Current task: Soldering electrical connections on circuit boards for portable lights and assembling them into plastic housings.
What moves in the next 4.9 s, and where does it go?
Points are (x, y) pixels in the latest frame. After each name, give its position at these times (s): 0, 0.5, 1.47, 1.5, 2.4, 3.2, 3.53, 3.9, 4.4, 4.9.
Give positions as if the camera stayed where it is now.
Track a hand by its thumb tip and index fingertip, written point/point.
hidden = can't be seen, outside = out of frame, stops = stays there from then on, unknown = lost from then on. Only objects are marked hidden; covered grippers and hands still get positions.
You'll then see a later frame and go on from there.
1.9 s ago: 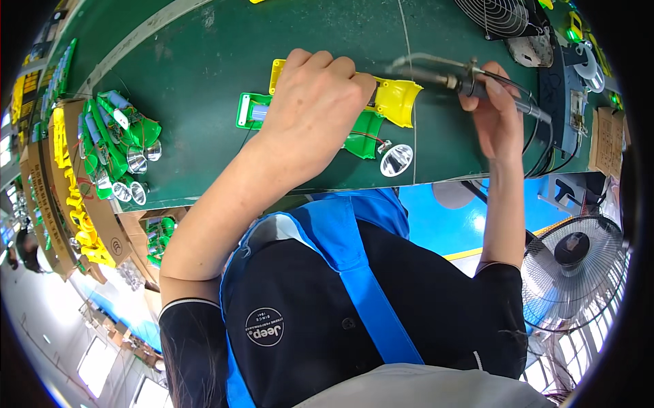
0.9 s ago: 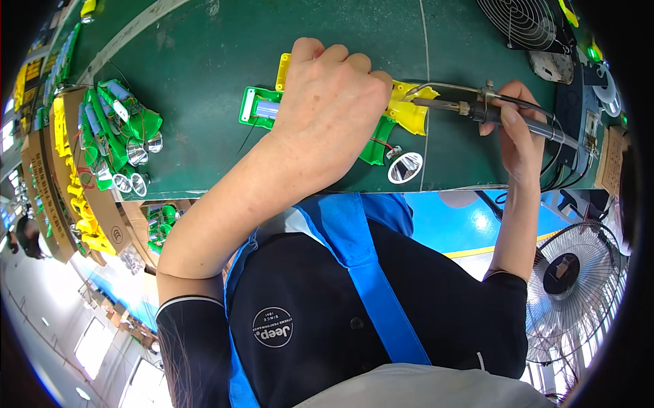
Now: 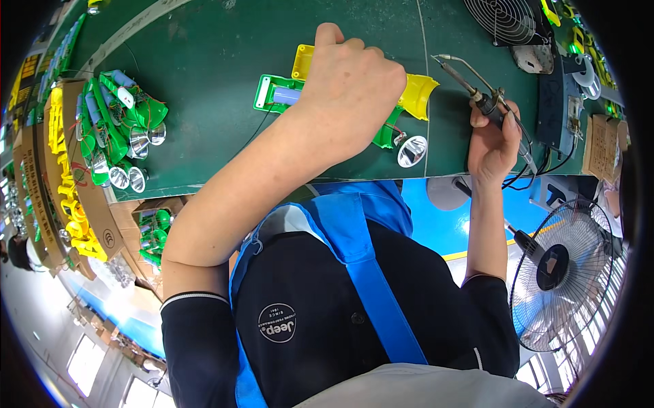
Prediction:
soldering iron: (492, 110) (487, 94) (443, 116) (441, 115) (453, 119) (469, 16) outside (442, 44) (458, 48) (456, 45)
yellow housing with solar panel: (405, 90) (364, 75) (364, 75) (364, 75) (364, 75) (349, 97) outside outside hidden hidden
green housing with circuit board and reflector: (383, 129) (383, 129) (383, 129) (383, 129) (383, 129) (347, 130) (297, 14) outside outside outside
yellow housing with solar panel: hidden hidden hidden hidden hidden outside outside (380, 17) (388, 21) (376, 14)
green housing with circuit board and reflector: hidden hidden hidden hidden hidden hidden hidden hidden (90, 22) (100, 37)
left hand: (368, 84)/(372, 86) (269, 131)/(252, 131) (331, 119)/(333, 118) (330, 119)/(332, 119) (335, 116)/(333, 117) (299, 135)/(314, 106) (237, 48)/(222, 8) outside (83, 31)/(74, 29) (107, 9)/outside
right hand: (510, 118)/(494, 107) (509, 106)/(490, 91) (456, 105)/(446, 104) (453, 106)/(444, 103) (473, 115)/(459, 109) (455, 16)/outside outside (427, 53)/(441, 29) (463, 78)/(469, 50) (455, 54)/(459, 29)

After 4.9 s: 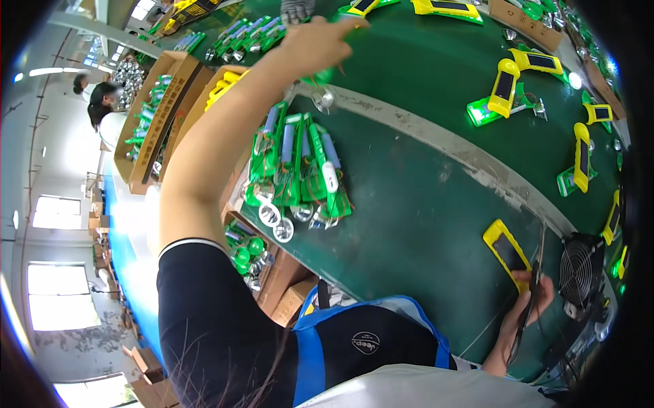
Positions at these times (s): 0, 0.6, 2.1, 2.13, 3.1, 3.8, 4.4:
soldering iron: (533, 286) (535, 353) (489, 329) (489, 329) (538, 275) (516, 300) (508, 301)
yellow housing with solar panel: (509, 254) (497, 252) (497, 252) (497, 252) (502, 256) (485, 284) (481, 280)
green housing with circuit board and reflector: (322, 69) (462, 272) (440, 286) stops
left hand: (345, 52)/(356, 27) (450, 280)/(468, 244) unknown
right hand: (528, 293)/(544, 273) (517, 366)/(538, 361) (491, 336)/(497, 329) (491, 336)/(498, 329) (531, 281)/(545, 270) (522, 300)/(520, 296) (517, 298)/(515, 294)

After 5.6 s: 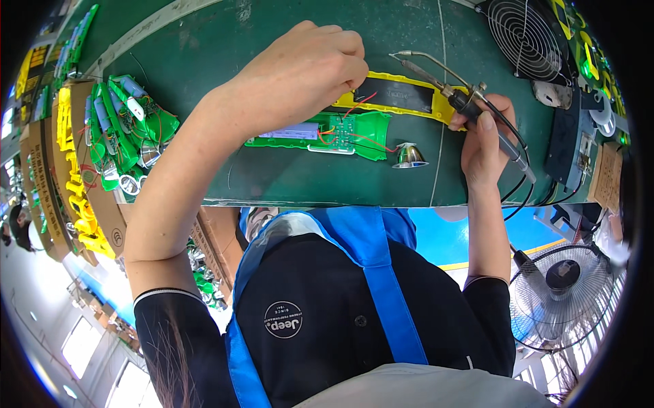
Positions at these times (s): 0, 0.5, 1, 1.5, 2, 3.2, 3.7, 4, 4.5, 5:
soldering iron: (470, 108) (470, 68) (492, 109) (466, 112) (486, 123) (496, 125) (464, 132) (448, 137) (447, 144) (460, 148)
yellow housing with solar panel: (393, 95) (403, 93) (393, 105) (394, 106) (396, 107) (366, 93) stops
left hand: (351, 83)/(348, 83) (379, 116)/(377, 112) (373, 104)/(375, 103) (375, 100)/(369, 100) (376, 101)/(370, 102) (294, 137)/(300, 122) (336, 142)/(339, 139) (330, 141)/(336, 139) stops
right hand: (485, 116)/(477, 101) (486, 81)/(480, 62) (508, 112)/(494, 101) (474, 107)/(471, 102) (497, 118)/(488, 114) (515, 132)/(498, 120) (484, 126)/(470, 118) (463, 130)/(456, 125) (459, 137)/(456, 131) (474, 144)/(467, 135)

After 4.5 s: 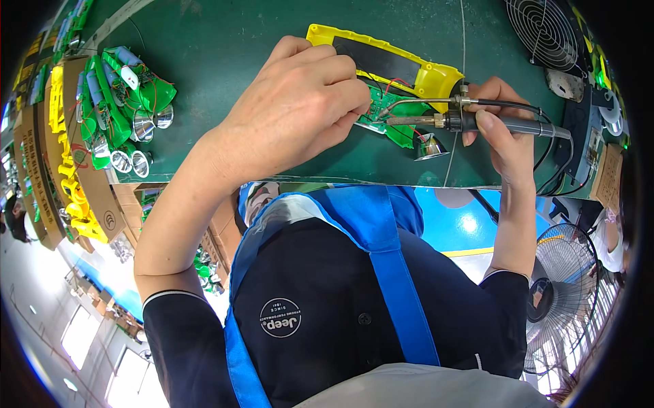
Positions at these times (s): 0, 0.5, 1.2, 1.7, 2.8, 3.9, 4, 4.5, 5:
soldering iron: (465, 121) (478, 127) (514, 113) (511, 117) (516, 54) (533, 80) (541, 95) (548, 136) (552, 122)
yellow housing with solar panel: (382, 62) (382, 62) (384, 65) outside hidden hidden hidden hidden hidden
green housing with circuit board and reflector: (376, 112) (376, 112) (352, 103) outside outside stops
bunch of yellow housings: hidden hidden hidden hidden (85, 152) (36, 174) (34, 145) outside outside
yellow housing with solar panel: hidden hidden hidden hidden hidden hidden hidden (397, 26) (405, 41)
left hand: (341, 110)/(350, 107) (344, 111)/(351, 108) (345, 52)/(354, 32) outside (84, 190)/(64, 149) (42, 197)/(15, 188) unknown
right hand: (479, 114)/(473, 109) (493, 123)/(483, 114) (535, 121)/(521, 109) (531, 127)/(518, 118) (530, 68)/(506, 53) (548, 96)/(529, 80) (555, 109)/(537, 92) (561, 150)/(557, 131) (567, 155)/(560, 117)

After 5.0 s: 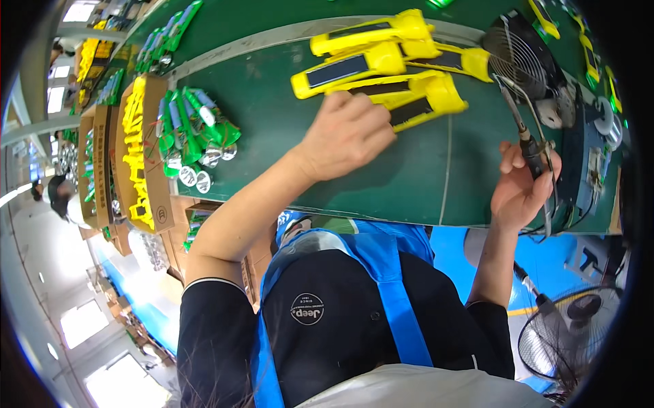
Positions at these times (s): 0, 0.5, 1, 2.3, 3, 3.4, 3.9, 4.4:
soldering iron: (532, 155) (484, 149) (478, 135) (480, 199) (460, 196) (465, 197) (490, 191) (504, 149)
yellow housing with solar panel: (414, 108) (411, 138) (410, 132) (400, 124) stops
green housing with circuit board and reflector: hidden (194, 16) (248, 46) (401, 157) (365, 171) stops
left hand: (383, 145)/(378, 135) (194, 22)/(187, 7) (261, 45)/(265, 20) (383, 172)/(387, 162) (388, 169)/(386, 160) (387, 169)/(386, 160) (387, 166)/(385, 157) (431, 146)/(430, 136)
right hand: (550, 182)/(540, 148) (494, 166)/(495, 140) (492, 163)/(489, 133) (493, 199)/(487, 193) (469, 198)/(472, 192) (473, 200)/(476, 193) (498, 203)/(498, 187) (490, 168)/(519, 147)

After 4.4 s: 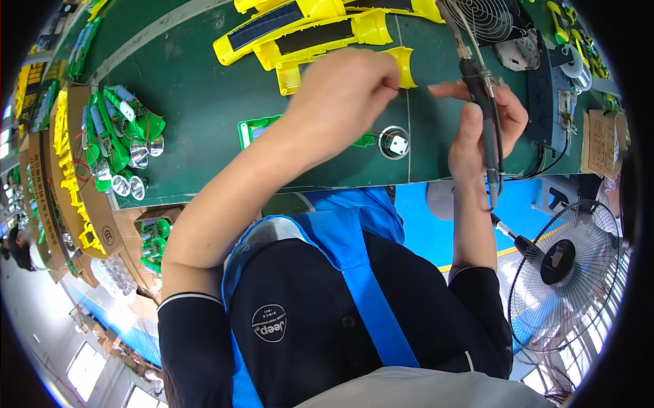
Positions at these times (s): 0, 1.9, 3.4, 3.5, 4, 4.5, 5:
soldering iron: (477, 87) (422, 96) (444, 97) (446, 96) (464, 78) (428, 81) (448, 107)
yellow housing with solar panel: (345, 71) (363, 86) (369, 85) (370, 85) (381, 85) (376, 100) (374, 104)
left hand: (388, 93)/(385, 82) (323, 81)/(322, 77) (318, 84)/(318, 81) (318, 84)/(318, 81) (350, 120)/(356, 105) (364, 105)/(370, 99) (352, 101)/(355, 98)
right hand: (465, 108)/(493, 84) (430, 89)/(431, 87) (460, 101)/(451, 90) (462, 103)/(454, 90) (482, 88)/(473, 69) (454, 93)/(436, 71) (456, 99)/(448, 98)

